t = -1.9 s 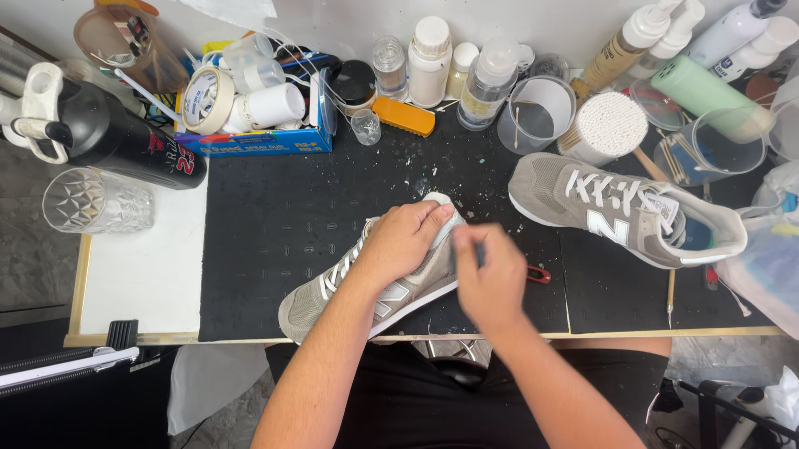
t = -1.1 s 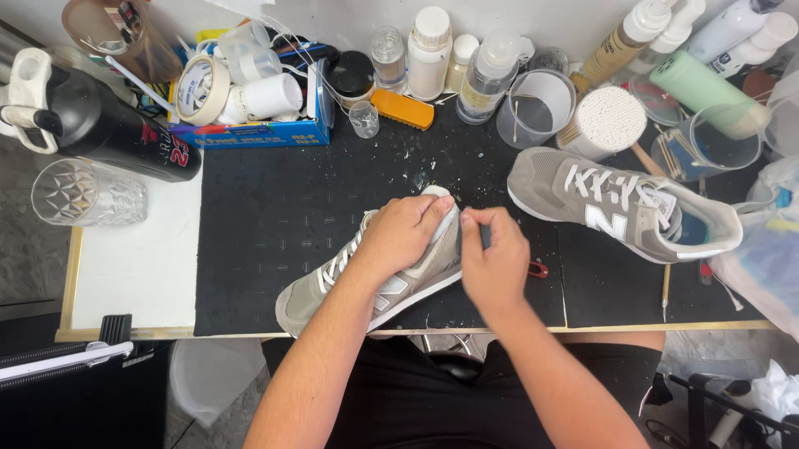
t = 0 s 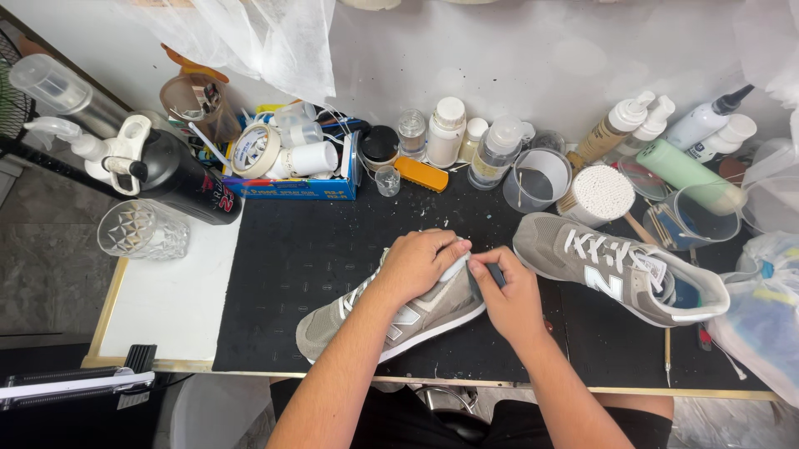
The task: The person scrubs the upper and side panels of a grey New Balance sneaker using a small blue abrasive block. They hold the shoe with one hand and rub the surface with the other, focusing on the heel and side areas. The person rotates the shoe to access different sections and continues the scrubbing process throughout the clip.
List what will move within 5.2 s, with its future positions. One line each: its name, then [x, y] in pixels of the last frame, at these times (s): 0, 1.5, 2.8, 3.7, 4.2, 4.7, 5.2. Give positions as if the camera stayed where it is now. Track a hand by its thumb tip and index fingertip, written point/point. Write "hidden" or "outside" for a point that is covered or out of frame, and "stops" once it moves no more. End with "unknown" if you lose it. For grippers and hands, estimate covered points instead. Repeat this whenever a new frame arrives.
grey New Balance sneaker: [399, 309] [393, 302] [394, 305] [396, 310] [387, 299] [386, 299] [405, 308]
small blue-grey abrasive block: [492, 271] [475, 269] [482, 261] [530, 288] [682, 392] [682, 392] [727, 394]
left hand: [469, 245]/[458, 250] [466, 243]/[451, 254] [464, 240]/[453, 250] [473, 261]/[460, 264] [438, 329]/[426, 265] [417, 336]/[419, 257] [451, 319]/[428, 278]
right hand: [474, 264]/[477, 262] [464, 296]/[458, 285] [465, 294]/[457, 282] [469, 311]/[494, 264] [468, 275]/[465, 266] [428, 335]/[448, 288] [674, 384]/[737, 379]

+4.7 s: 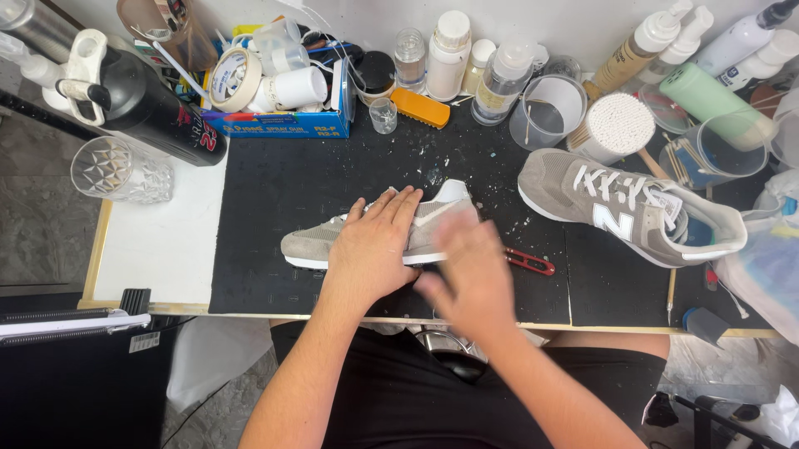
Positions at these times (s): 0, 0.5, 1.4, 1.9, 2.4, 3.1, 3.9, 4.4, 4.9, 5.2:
grey New Balance sneaker: [381, 234] [401, 242] [398, 266] [401, 271] [383, 257] [373, 244] [385, 251] [396, 251] [392, 246] [390, 246]
small blue-grey abrasive block: [705, 326] [737, 319] [626, 280] [553, 255] [501, 250] [485, 238] hidden hidden hidden hidden
blue-grey abrasive pad: [697, 158] [697, 158] [697, 158] [697, 158] [697, 158] [697, 158] [697, 158] [697, 158] [702, 156] [744, 140]
left hand: [414, 271]/[416, 188] [449, 252]/[425, 210] [468, 277]/[476, 238] [448, 288]/[421, 234] [446, 279]/[430, 238] [410, 251]/[385, 200] [449, 250]/[429, 225] [447, 247]/[426, 220] [452, 241]/[431, 215] [452, 241]/[430, 215]
right hand: [425, 269]/[446, 220] [677, 313]/[744, 306] [704, 299]/[703, 293] [470, 251]/[494, 244] [457, 252]/[480, 247] [460, 234]/[474, 242] [550, 118]/[554, 103] [749, 142]/[747, 142] [731, 159]/[729, 140] [780, 138]/[788, 130]

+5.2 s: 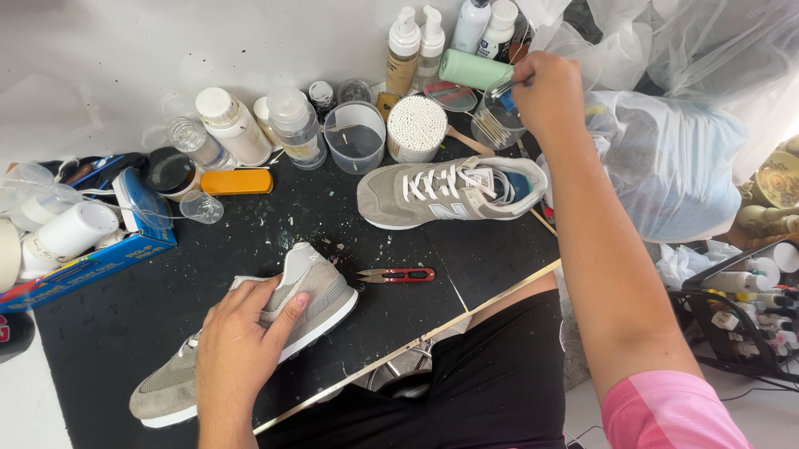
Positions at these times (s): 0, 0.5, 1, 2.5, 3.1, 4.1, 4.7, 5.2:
grey New Balance sneaker: [247, 334] [247, 334] [230, 331] [218, 340] [219, 341] [224, 338] [223, 337] [211, 331]
blue-grey abrasive pad: [506, 95] [514, 93] [324, 262] [275, 248] hidden [307, 265] [336, 271] [337, 275]
left hand: [306, 296]/[280, 280] [307, 298]/[280, 280] [265, 288]/[266, 285] [241, 277]/[248, 283] [243, 275]/[249, 277] [245, 281]/[253, 285] [297, 331]/[265, 286] [271, 290]/[256, 282]
right hand: [520, 88]/[521, 80] [525, 87]/[536, 85] [348, 266]/[343, 254] [277, 277]/[274, 271] [278, 319]/[272, 317] [325, 247]/[325, 230] [345, 245]/[336, 243] [340, 266]/[337, 240]

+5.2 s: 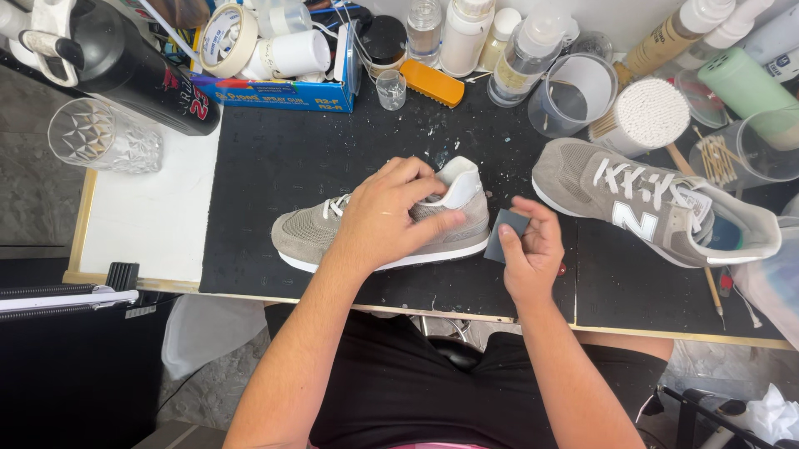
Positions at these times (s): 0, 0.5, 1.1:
blue-grey abrasive pad: [506, 236] [503, 221] [501, 206]
right hand: [503, 227]/[517, 201] [503, 215]/[501, 208] [498, 212]/[492, 207]

